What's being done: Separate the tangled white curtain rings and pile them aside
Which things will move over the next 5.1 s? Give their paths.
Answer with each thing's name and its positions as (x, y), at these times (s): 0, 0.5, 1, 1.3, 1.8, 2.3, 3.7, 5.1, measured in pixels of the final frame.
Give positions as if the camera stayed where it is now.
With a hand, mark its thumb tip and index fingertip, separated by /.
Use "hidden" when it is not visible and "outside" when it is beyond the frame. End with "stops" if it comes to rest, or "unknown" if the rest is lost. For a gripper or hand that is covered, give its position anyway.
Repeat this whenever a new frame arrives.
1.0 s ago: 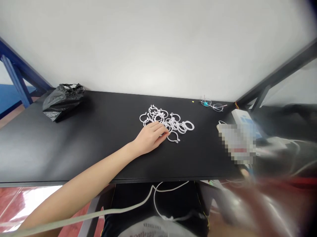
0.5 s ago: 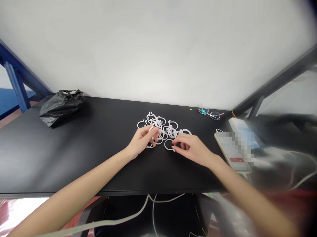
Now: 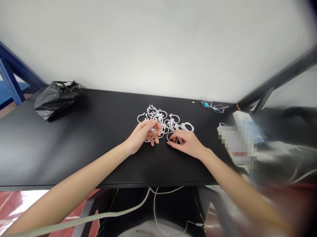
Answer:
white curtain ring: hidden (165, 134) (165, 141) (161, 141) (157, 142) (156, 142) (120, 115) (120, 118)
white curtain ring: (172, 137) (172, 137) (172, 137) (172, 137) (172, 137) (172, 137) (172, 136) (159, 139)
left hand: (158, 121)/(160, 130) (165, 130)/(165, 139) (167, 134)/(165, 139) (168, 136)/(165, 141) (164, 148)/(164, 143) (164, 146)/(163, 143) (127, 106)/(122, 111) (162, 134)/(163, 139)
right hand: (169, 142)/(171, 142) (174, 129)/(170, 121) (173, 143)/(170, 140) (170, 145)/(168, 140) (168, 150)/(166, 149) (169, 149)/(165, 148) (167, 136)/(174, 140) (167, 143)/(165, 142)

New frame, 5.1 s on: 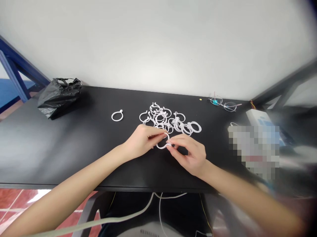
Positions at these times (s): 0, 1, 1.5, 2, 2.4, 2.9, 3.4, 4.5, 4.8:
white curtain ring: (162, 141) (159, 148) (157, 148) (157, 151) (156, 152) (127, 108) (118, 112) stops
left hand: (166, 135)/(167, 141) (168, 148)/(167, 146) (165, 160)/(165, 145) (165, 171)/(165, 148) (166, 173)/(164, 149) (140, 113)/(131, 109) (129, 117)/(122, 112) (149, 127)/(149, 129) (157, 134)/(158, 135)
right hand: (171, 147)/(168, 145) (172, 155)/(172, 161) (168, 153)/(170, 159) (168, 156)/(170, 161) (167, 157)/(169, 163) (173, 137)/(176, 143) (172, 138)/(173, 142) (171, 138)/(172, 141) (173, 136)/(171, 125)

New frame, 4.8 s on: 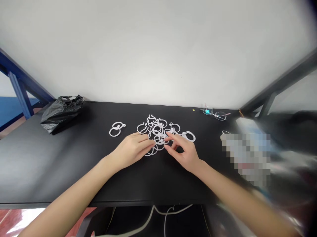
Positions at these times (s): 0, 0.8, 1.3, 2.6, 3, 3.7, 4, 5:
white curtain ring: (160, 139) (158, 143) (158, 143) (159, 147) (159, 148) (125, 125) (125, 126) (127, 124)
left hand: (152, 145)/(154, 145) (159, 150)/(158, 136) (159, 151)/(158, 136) (160, 157)/(158, 142) (160, 157)/(158, 143) (129, 126)/(122, 122) (128, 130)/(121, 125) (141, 134)/(141, 138)
right hand: (168, 146)/(165, 136) (170, 147)/(168, 147) (168, 149)/(165, 149) (170, 152)/(167, 156) (170, 152)/(168, 156) (174, 145)/(171, 145) stops

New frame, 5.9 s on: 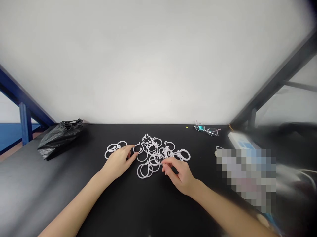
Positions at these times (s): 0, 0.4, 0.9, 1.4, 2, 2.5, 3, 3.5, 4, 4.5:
white curtain ring: (138, 149) (142, 151) (143, 151) (151, 167) (151, 171) (153, 175) (152, 179) (152, 180) (123, 147) (119, 153)
left hand: (137, 152)/(135, 148) (141, 156)/(141, 151) (138, 156)/(140, 155) (151, 163)/(154, 164) (159, 182)/(157, 164) (159, 181)/(158, 170) (161, 192)/(159, 173) (161, 192)/(158, 176) (130, 150)/(126, 144) (125, 157)/(119, 149)
right hand: (165, 166)/(162, 168) (165, 165)/(162, 169) (165, 166)/(162, 168) (159, 174)/(156, 169) (162, 175)/(161, 177) (164, 178)/(163, 182) (165, 183)/(163, 188) (164, 185)/(163, 191) (176, 168)/(176, 165) (172, 164)/(171, 161)

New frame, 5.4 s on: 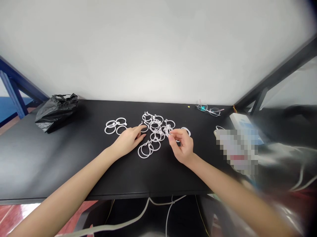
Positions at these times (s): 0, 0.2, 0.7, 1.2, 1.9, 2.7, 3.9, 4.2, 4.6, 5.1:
white curtain ring: (143, 128) (144, 129) (149, 133) (154, 137) (153, 144) (150, 149) (147, 145) (143, 138) (120, 122) hidden
left hand: (144, 134)/(146, 130) (144, 133)/(146, 133) (145, 135)/(143, 139) (153, 144)/(155, 132) (155, 149)/(158, 139) (153, 140)/(156, 148) (159, 153)/(155, 142) (154, 142)/(149, 135) (130, 123)/(124, 119) (140, 126)/(140, 118)
right hand: (170, 137)/(169, 134) (170, 137)/(169, 134) (170, 130)/(158, 131) (161, 136)/(160, 138) (162, 145)/(165, 151) (158, 152)/(161, 159) (157, 149)/(162, 157) (159, 142)/(160, 148) stops

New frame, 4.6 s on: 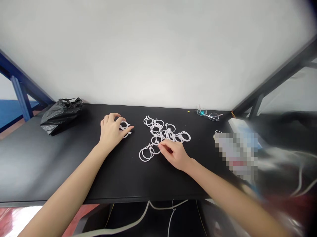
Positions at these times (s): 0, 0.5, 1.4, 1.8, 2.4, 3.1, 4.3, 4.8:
white curtain ring: (122, 125) hidden hidden hidden hidden hidden (131, 127) (131, 127)
white curtain ring: (145, 155) (145, 155) (145, 155) (145, 155) (145, 155) (152, 146) (161, 154) (152, 144)
left hand: (132, 126)/(125, 122) (142, 130)/(141, 122) (148, 137)/(148, 127) (149, 138)/(151, 126) (145, 134)/(148, 135) (144, 131)/(146, 132) (162, 160)/(150, 156) (151, 141)/(141, 146)
right hand: (160, 147)/(160, 151) (159, 147)/(160, 152) (159, 148)/(159, 153) (159, 148)/(159, 153) (157, 151)/(157, 154) (155, 152)/(154, 154) (160, 148)/(154, 139) (158, 151)/(158, 149)

